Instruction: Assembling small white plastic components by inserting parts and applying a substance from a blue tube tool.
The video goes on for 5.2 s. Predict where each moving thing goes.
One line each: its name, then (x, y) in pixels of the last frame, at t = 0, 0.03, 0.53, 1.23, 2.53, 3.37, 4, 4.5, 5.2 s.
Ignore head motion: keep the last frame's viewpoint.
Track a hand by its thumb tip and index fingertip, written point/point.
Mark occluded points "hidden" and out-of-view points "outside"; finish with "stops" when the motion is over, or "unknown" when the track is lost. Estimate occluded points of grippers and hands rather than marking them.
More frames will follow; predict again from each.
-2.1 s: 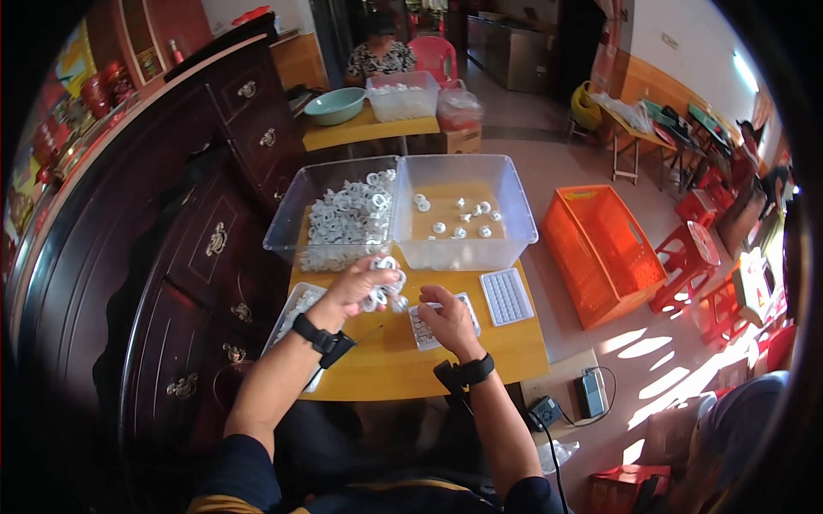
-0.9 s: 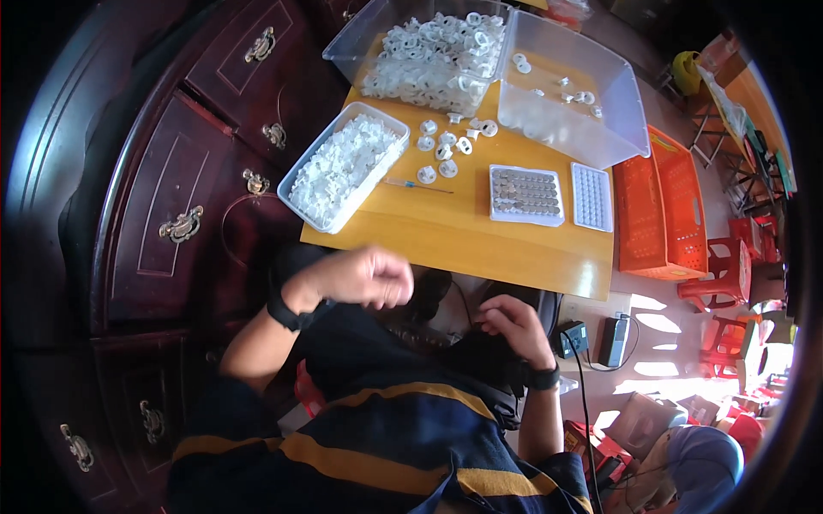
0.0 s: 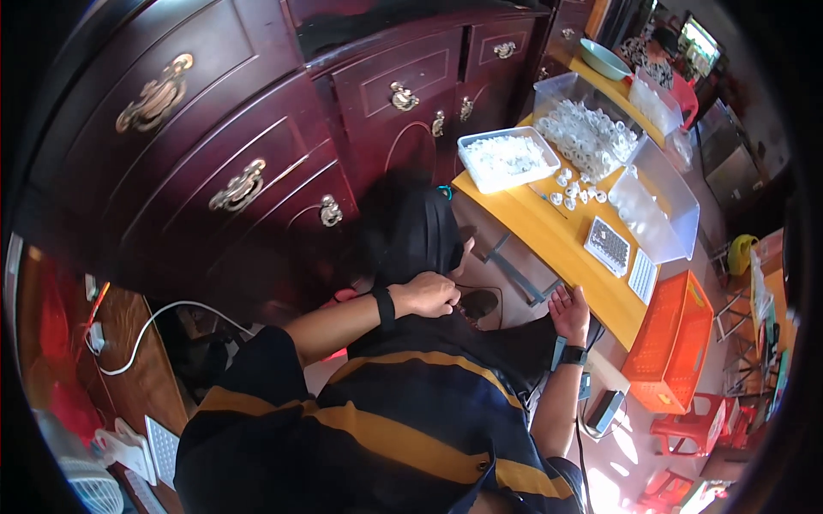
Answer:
round white plastic cap: hidden hidden hidden hidden hidden (487, 165) (487, 165) (480, 153) (467, 129)
left hand: (447, 309)/(447, 304) (447, 310)/(448, 305) (450, 317)/(449, 312) (455, 321)/(456, 316) (454, 312)/(456, 309) (471, 210)/(472, 199) (476, 200)/(480, 184) (476, 212)/(477, 208) (469, 119)/(472, 116)
right hand: (579, 285)/(566, 285) (580, 284)/(566, 284) (583, 285)/(572, 284) (595, 283)/(588, 276) (605, 296)/(599, 290) (590, 369)/(584, 359) (590, 308)/(576, 303) (600, 298)/(584, 288) (564, 328)/(558, 322)

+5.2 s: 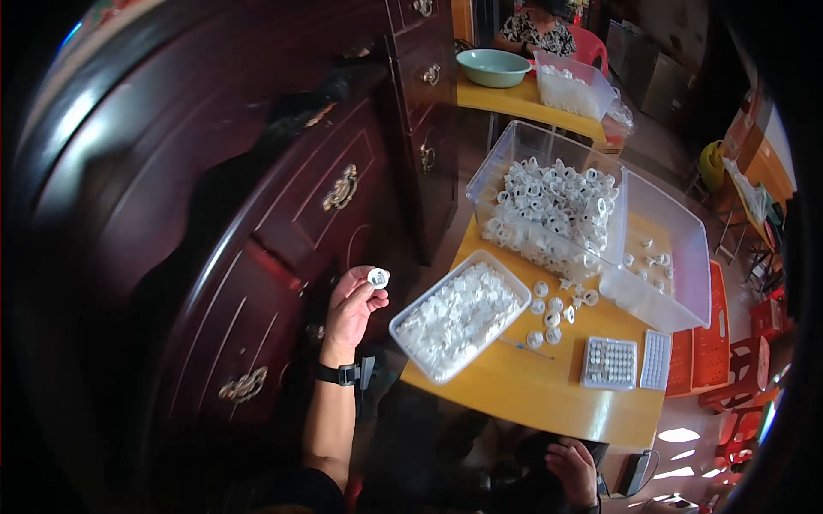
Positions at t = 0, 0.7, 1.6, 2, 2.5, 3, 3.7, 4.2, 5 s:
round white plastic cap: (378, 278) (510, 439) (511, 428) (529, 427) (528, 431) hidden hidden hidden (526, 434)
left hand: (371, 283)/(375, 272) (506, 459)/(516, 449) (576, 354)/(576, 349) (582, 364)/(581, 360) (537, 441)/(538, 439) (534, 443)/(532, 441) (535, 445)/(534, 446) (531, 443)/(528, 441) (536, 445)/(534, 447)
right hand: (574, 450)/(566, 439) (519, 455)/(517, 436) (522, 441)/(517, 426) (548, 440)/(540, 425) (544, 440)/(536, 423) (536, 445)/(527, 428) (538, 444)/(528, 428) (534, 444)/(522, 430) (543, 441)/(531, 429)

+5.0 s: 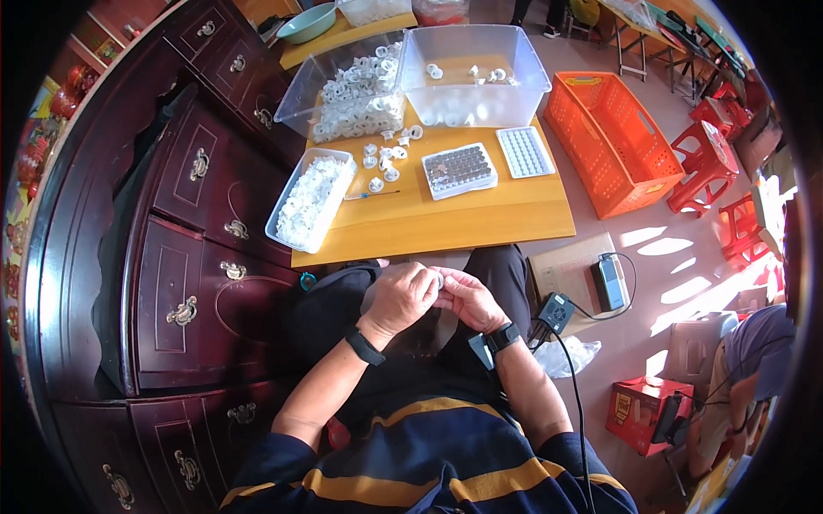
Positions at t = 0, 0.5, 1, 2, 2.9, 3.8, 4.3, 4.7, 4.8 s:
blue and white needle tool: (366, 194) (366, 194) (366, 194) (366, 194) (367, 196) (410, 281) (417, 279) stops
left hand: (434, 278)/(431, 280) (431, 283)/(422, 279) (430, 282)/(421, 279) (437, 285)/(439, 278) (363, 212)/(358, 198) (395, 285)/(399, 278) (407, 277)/(410, 274) (412, 261)/(411, 260) (411, 261)/(409, 260)

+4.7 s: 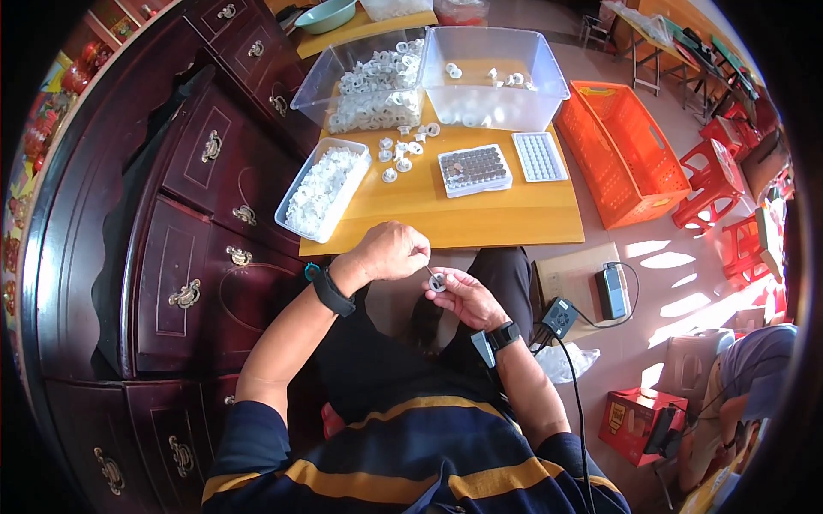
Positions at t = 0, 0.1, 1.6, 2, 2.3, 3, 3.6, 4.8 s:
round white plastic cap: (437, 283) (437, 284) (436, 286) (434, 284) (439, 280) (443, 285) (444, 279) (443, 264)
blue and white needle tool: (428, 270) (426, 269) (421, 268) (423, 270) (424, 271) (429, 274) (414, 258) (378, 209)
left hand: (422, 257)/(421, 255) (421, 257)/(419, 256) (414, 259)/(415, 258) (427, 273)/(422, 273) (430, 278)/(427, 274) (423, 272)/(423, 269) (399, 259)/(401, 251) (467, 305)/(469, 295)
right hand: (449, 276)/(433, 270) (449, 276)/(433, 270) (448, 277)/(430, 275) (448, 277)/(430, 273) (453, 276)/(433, 272) (458, 279)/(436, 273) (459, 273)/(440, 265) (480, 253)/(440, 254)

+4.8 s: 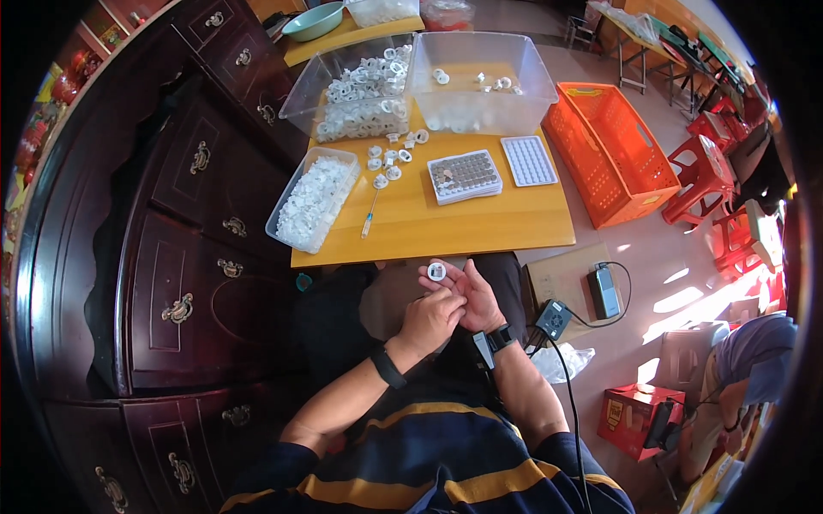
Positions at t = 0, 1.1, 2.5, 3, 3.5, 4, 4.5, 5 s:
round white plastic cap: (436, 271) (432, 284) (427, 292) (428, 293) (435, 281) (433, 279) (432, 284) (435, 286)
left hand: (461, 311)/(463, 302) (423, 285)/(424, 285) (422, 215)/(420, 209) (437, 187)/(435, 189) (434, 271)/(436, 270) (455, 313)/(456, 308) (424, 280)/(424, 278) (430, 285)/(429, 283)
right hand: (472, 259)/(432, 261) (432, 289)/(424, 273) (432, 290)/(421, 284) (439, 284)/(424, 284) (452, 269)/(428, 273) (456, 268)/(429, 270) (441, 283)/(427, 273) (440, 285)/(425, 275)

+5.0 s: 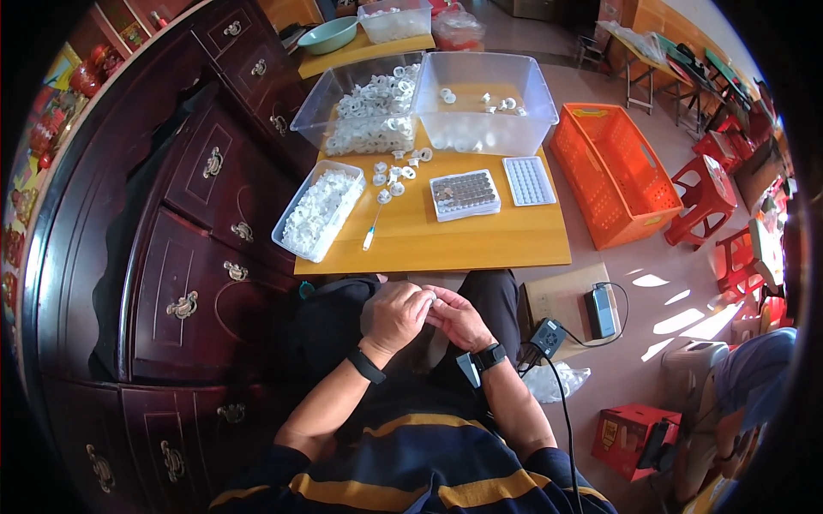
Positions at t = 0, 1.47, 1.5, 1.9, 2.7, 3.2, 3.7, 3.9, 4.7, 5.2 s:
round white plastic cap: (432, 299) (432, 300) (433, 301) (428, 303) (427, 306) (429, 305) (426, 304) (419, 304) (419, 309) (418, 312)
small white plastic insert: hidden hidden hidden hidden hidden hidden (357, 257) (396, 294) (416, 307) (417, 311)
left hand: (427, 298)/(426, 296) (407, 293)/(410, 291) (406, 290)/(409, 288) (383, 206)/(382, 199) (327, 219)/(324, 215) (319, 211)/(316, 210) (352, 244)/(353, 244) (391, 291)/(392, 284) (415, 305)/(412, 303) (414, 305)/(408, 296)
right hand: (437, 299)/(424, 289) (433, 302)/(425, 291) (433, 302)/(426, 291) (427, 305)/(423, 295) (424, 307)/(418, 300) (429, 302)/(422, 299) (435, 297)/(421, 294) (429, 299)/(415, 295) (428, 303)/(417, 298) (427, 308)/(414, 302)

